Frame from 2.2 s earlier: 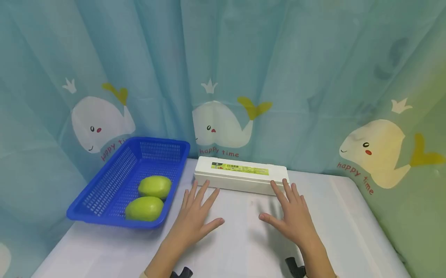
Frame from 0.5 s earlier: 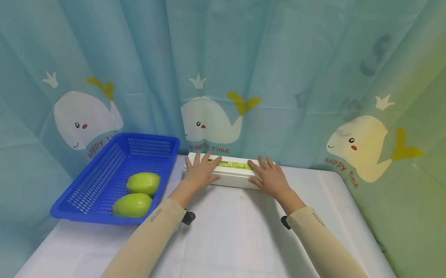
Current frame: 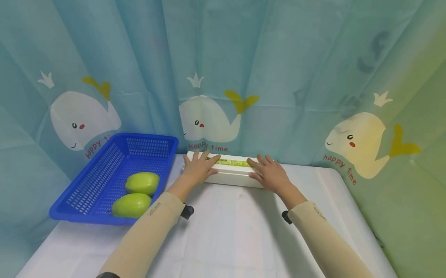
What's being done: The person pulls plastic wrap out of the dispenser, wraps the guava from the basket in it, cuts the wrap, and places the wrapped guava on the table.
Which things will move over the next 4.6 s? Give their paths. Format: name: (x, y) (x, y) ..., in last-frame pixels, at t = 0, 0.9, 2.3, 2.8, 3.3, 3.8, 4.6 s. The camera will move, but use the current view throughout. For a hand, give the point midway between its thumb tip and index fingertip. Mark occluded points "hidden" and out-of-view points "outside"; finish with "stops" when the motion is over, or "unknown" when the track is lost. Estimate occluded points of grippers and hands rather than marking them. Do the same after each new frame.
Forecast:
left hand: (219, 163) (218, 156) (220, 152) (221, 152) (219, 152) (217, 154) (215, 157)
right hand: (249, 168) (251, 161) (248, 159) (248, 153) (245, 148) (244, 149) (248, 159)

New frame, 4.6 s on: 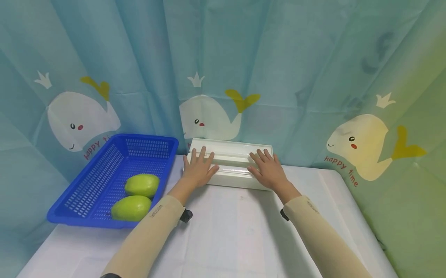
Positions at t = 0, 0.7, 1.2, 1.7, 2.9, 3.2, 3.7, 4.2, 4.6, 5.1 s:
clear plastic wrap sheet: (231, 171) (231, 171) (231, 170) (230, 170) (229, 167) (229, 166) (228, 165) (230, 163) stops
left hand: (215, 159) (207, 171) (202, 170) (200, 160) (198, 161) (196, 160) (195, 159) (195, 153) (192, 151) (191, 148)
right hand: (249, 161) (255, 176) (256, 176) (258, 173) (258, 165) (258, 168) (262, 164) (264, 160) (266, 158) (267, 155)

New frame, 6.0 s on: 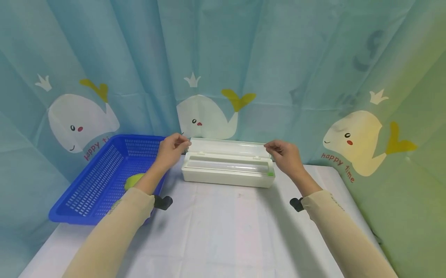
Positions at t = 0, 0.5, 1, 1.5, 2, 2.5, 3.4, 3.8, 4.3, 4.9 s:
clear plastic wrap sheet: (228, 155) (229, 154) (228, 153) (227, 151) (228, 150) (228, 149) (228, 147) (228, 145) stops
left hand: (188, 142) (187, 139) (186, 136) (184, 134) (182, 132) (181, 129) (179, 125) (177, 124) (176, 121) (173, 118)
right hand: (266, 149) (268, 145) (270, 143) (271, 140) (273, 138) (275, 136) (278, 131) (280, 129) (282, 126) (284, 123)

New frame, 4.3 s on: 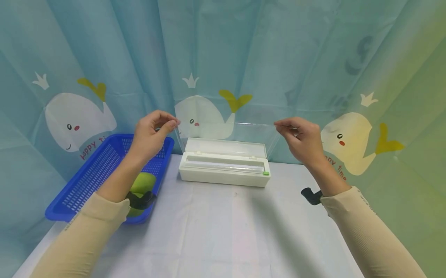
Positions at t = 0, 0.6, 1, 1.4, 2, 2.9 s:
clear plastic wrap sheet: (226, 144) (226, 142) (225, 141) (226, 140) (226, 139) (220, 177)
left hand: (175, 120) (173, 117) (171, 115) (169, 114) (167, 112) (146, 161)
right hand: (278, 126) (280, 123) (282, 121) (284, 120) (287, 118) (284, 203)

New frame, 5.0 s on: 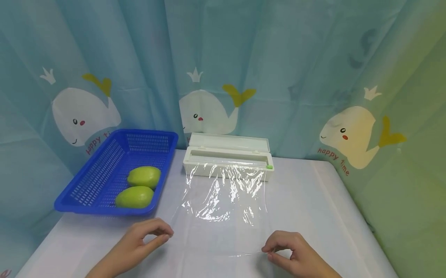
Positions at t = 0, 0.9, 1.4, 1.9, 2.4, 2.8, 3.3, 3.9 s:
clear plastic wrap sheet: (223, 204) (223, 206) (224, 208) (223, 213) stops
left hand: (169, 237) (175, 235) (174, 244) (170, 257) (174, 256) (163, 225) (131, 191) (131, 191)
right hand: (267, 255) (262, 252) (259, 260) (259, 263) (259, 257) (244, 239) (188, 204) (146, 192)

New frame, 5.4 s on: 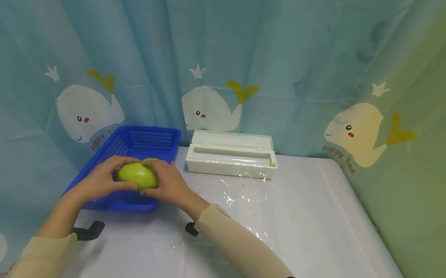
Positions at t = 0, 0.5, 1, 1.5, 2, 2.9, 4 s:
green guava: (138, 177) (148, 174) (169, 177) (190, 184) (206, 193) (227, 208) (230, 212)
left hand: (137, 175) (146, 172) (164, 177) (186, 183) (203, 192) (224, 209) (227, 212)
right hand: (140, 177) (150, 174) (170, 178) (193, 185) (208, 196) (230, 209) (234, 212)

